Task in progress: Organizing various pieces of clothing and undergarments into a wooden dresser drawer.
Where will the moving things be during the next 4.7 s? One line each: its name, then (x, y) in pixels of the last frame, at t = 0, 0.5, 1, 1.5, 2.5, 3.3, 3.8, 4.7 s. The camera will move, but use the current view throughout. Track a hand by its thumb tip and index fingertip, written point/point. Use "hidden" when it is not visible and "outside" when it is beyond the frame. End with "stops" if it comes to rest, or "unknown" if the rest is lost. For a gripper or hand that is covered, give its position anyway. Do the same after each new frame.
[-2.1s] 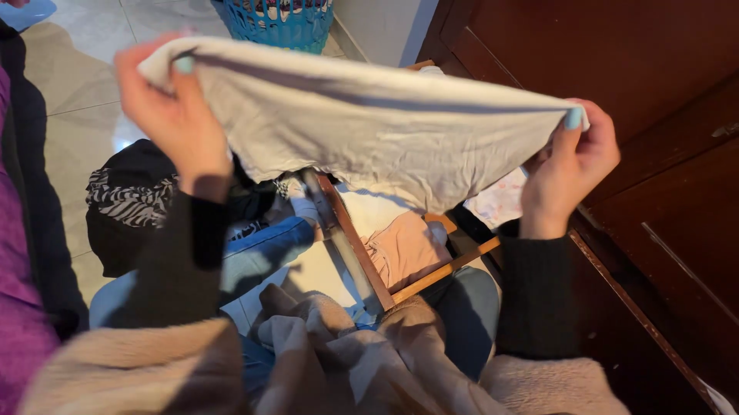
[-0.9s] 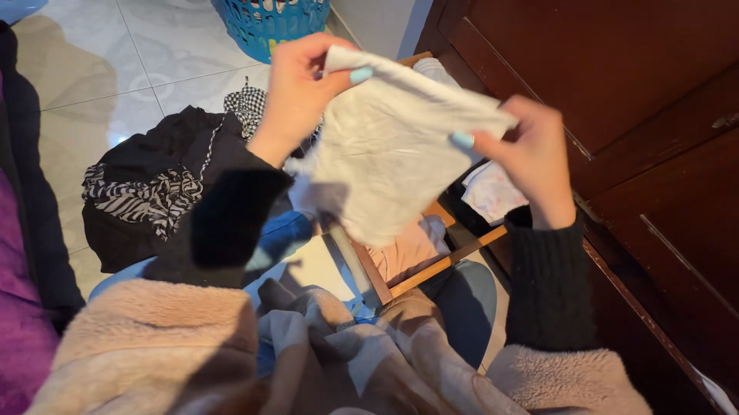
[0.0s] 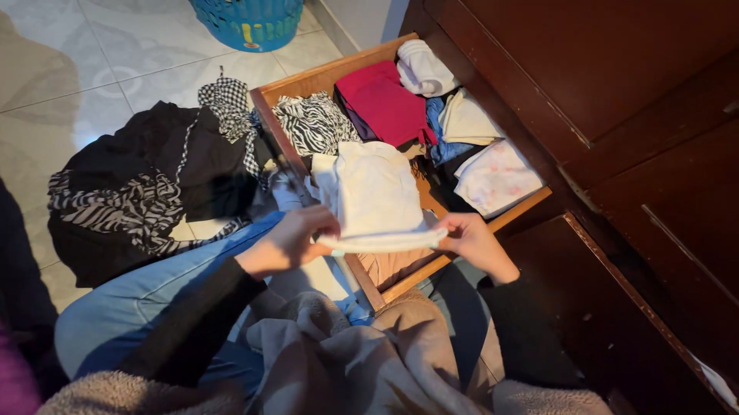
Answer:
white garment: (379, 202) (380, 190) (382, 181) (375, 174) (413, 247) (422, 243) (402, 250) hidden
black-and-white checkered top: (226, 106) (226, 106) (226, 106) (226, 106) (226, 106) (226, 106) (226, 106) (193, 105)
left hand: (337, 251)/(337, 236) (373, 247)/(373, 204) (351, 200)/(360, 178) (352, 170)/(327, 138) (394, 265)/(406, 234) (388, 278)/(391, 266) (299, 232)/(302, 214) (171, 202)/(160, 193)
right hand: (436, 246)/(430, 238) (396, 246)/(396, 206) (418, 199)/(414, 172) (398, 168)/(397, 161) (432, 235)/(436, 192) (408, 269)/(421, 217) (414, 247)/(402, 215) (242, 155)/(238, 143)

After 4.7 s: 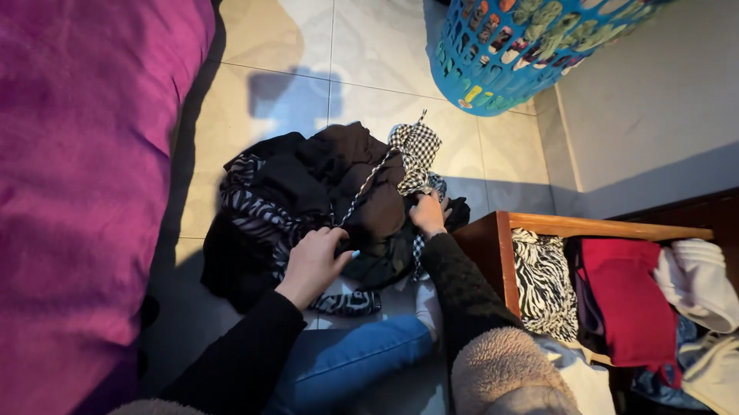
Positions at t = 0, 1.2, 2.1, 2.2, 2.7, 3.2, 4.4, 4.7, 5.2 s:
black-and-white checkered top: (416, 156) outside (587, 358) (626, 347) (621, 370) (581, 302) (549, 311) (574, 355) (547, 371)
left hand: (350, 254)/(345, 236) outside outside (727, 343)/outside (600, 238)/(638, 232) (490, 257)/(542, 244) (528, 235)/(515, 249) (600, 317)/(602, 270) outside/(528, 339)
right hand: (412, 210)/(414, 194) outside outside outside outside outside (709, 405)/(705, 404) outside outside

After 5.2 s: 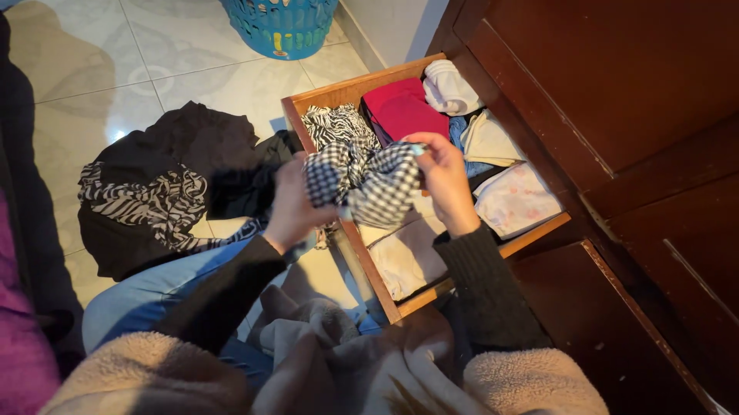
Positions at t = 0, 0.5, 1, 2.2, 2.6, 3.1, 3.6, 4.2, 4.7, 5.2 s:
black-and-white checkered top: (364, 182) (366, 180) (334, 200) (245, 306) (332, 230) (409, 199) (420, 208) (360, 77) (317, 123) (320, 135)
left hand: (343, 213)/(310, 156) (303, 159)/(309, 152) (354, 164)/(358, 151) (275, 181)/(299, 166) (329, 159)/(353, 154) (399, 138)/(405, 149) (410, 169)/(414, 171) (331, 88)/(331, 66) (337, 162)/(329, 132) (345, 185)/(335, 171)
right hand: (415, 156)/(408, 144) (444, 159)/(443, 136) (383, 156)/(361, 124) (378, 100)/(358, 134) (381, 192)/(374, 189) (439, 200)/(433, 181) (441, 190)/(443, 163) (398, 76)/(403, 59) (352, 124)/(350, 100) (330, 149)/(326, 146)

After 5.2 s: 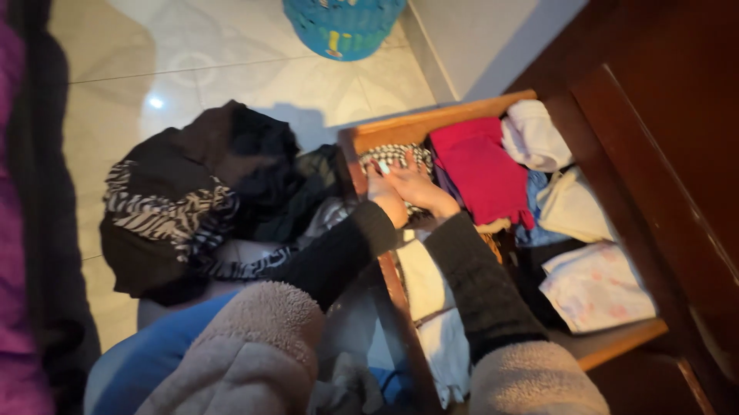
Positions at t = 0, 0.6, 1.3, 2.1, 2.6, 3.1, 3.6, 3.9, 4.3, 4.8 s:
black-and-white checkered top: (395, 167) (389, 183) (380, 185) (388, 185) (382, 192) (428, 217) stops
dark shorts with white logo: (303, 190) (305, 186) (259, 164) (121, 76) (168, 201) (306, 177) (299, 232) (320, 267) (429, 322) (543, 184)
cream garment with straps: hidden (275, 225) (275, 225) (210, 214) (298, 221) stops
left hand: (394, 212)/(384, 194) (304, 209)/(290, 180) (267, 193)/(267, 176) (89, 151)/(52, 97) (108, 170)/(116, 165) (304, 198)/(295, 177) (187, 228)/(182, 228) (207, 250)/(194, 213) (401, 245)/(415, 206) (522, 136)/(560, 108)
right hand: (388, 173)/(381, 166) (376, 198)/(375, 174) (373, 198)/(373, 175) (380, 195)/(377, 172) (391, 204)/(397, 174) (343, 215)/(328, 208) (401, 207)/(399, 192) (401, 216)/(392, 198) (532, 249)/(479, 219) outside

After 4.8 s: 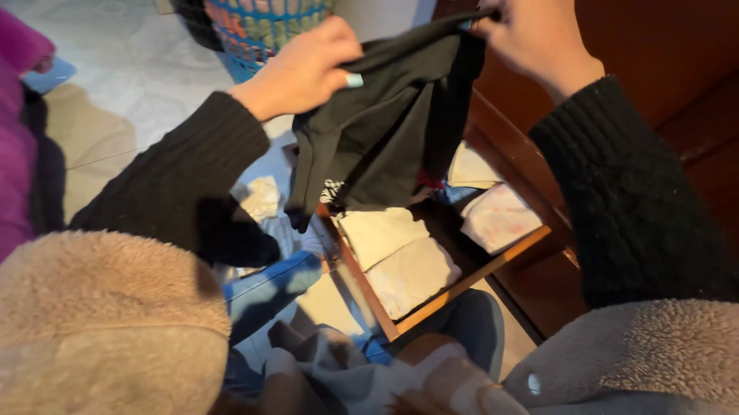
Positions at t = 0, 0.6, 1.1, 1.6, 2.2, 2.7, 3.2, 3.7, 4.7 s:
dark shorts with white logo: (387, 115) (393, 144) (408, 135) (404, 47) (369, 201) (367, 197) (380, 188) (358, 188) (341, 172)
left hand: (347, 82)/(352, 59) (307, 78)/(291, 45) (314, 72)/(314, 57) unknown
right hand: (482, 26)/(485, 19) (525, 105)/(554, 81) (532, 112)/(532, 79) (528, 62)/(512, 52) (454, 224)/(447, 215) (434, 196)/(430, 186) (434, 191)/(433, 171) (386, 194)/(354, 158) (349, 254)/(330, 222)

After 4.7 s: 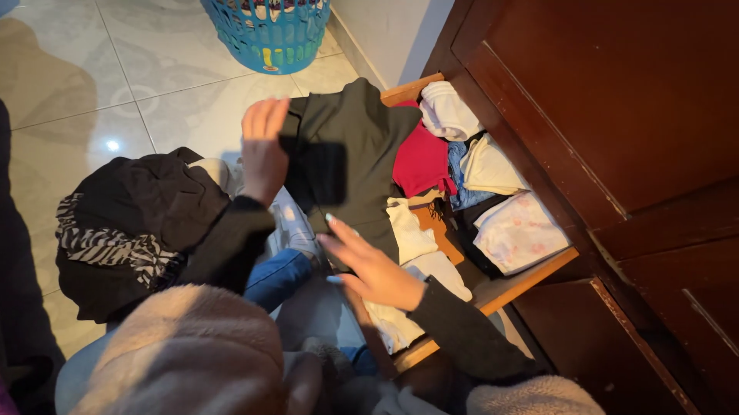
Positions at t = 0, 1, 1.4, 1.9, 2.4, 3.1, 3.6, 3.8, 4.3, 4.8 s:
dark shorts with white logo: (344, 167) (342, 169) (338, 177) (341, 171) (379, 224) (399, 211) (472, 194) (491, 187) (476, 178) (461, 211)
left hand: (279, 141)/(290, 109) (314, 201)/(306, 204) (271, 213)/(319, 194) (292, 193)/(314, 161) (343, 207)/(348, 190) (386, 196)/(395, 180) (456, 169)/(467, 166) (473, 178)/(481, 164) (453, 202)/(461, 177) (457, 208)/(450, 185)
right hand: (351, 267)/(331, 231) (379, 204)/(382, 174) (395, 234)/(372, 194) (394, 193)/(380, 162) (449, 165)/(433, 162) (433, 205)/(426, 165) (499, 190)/(483, 160) (516, 175)/(507, 148) (489, 216)/(511, 144) (473, 250)/(474, 188)

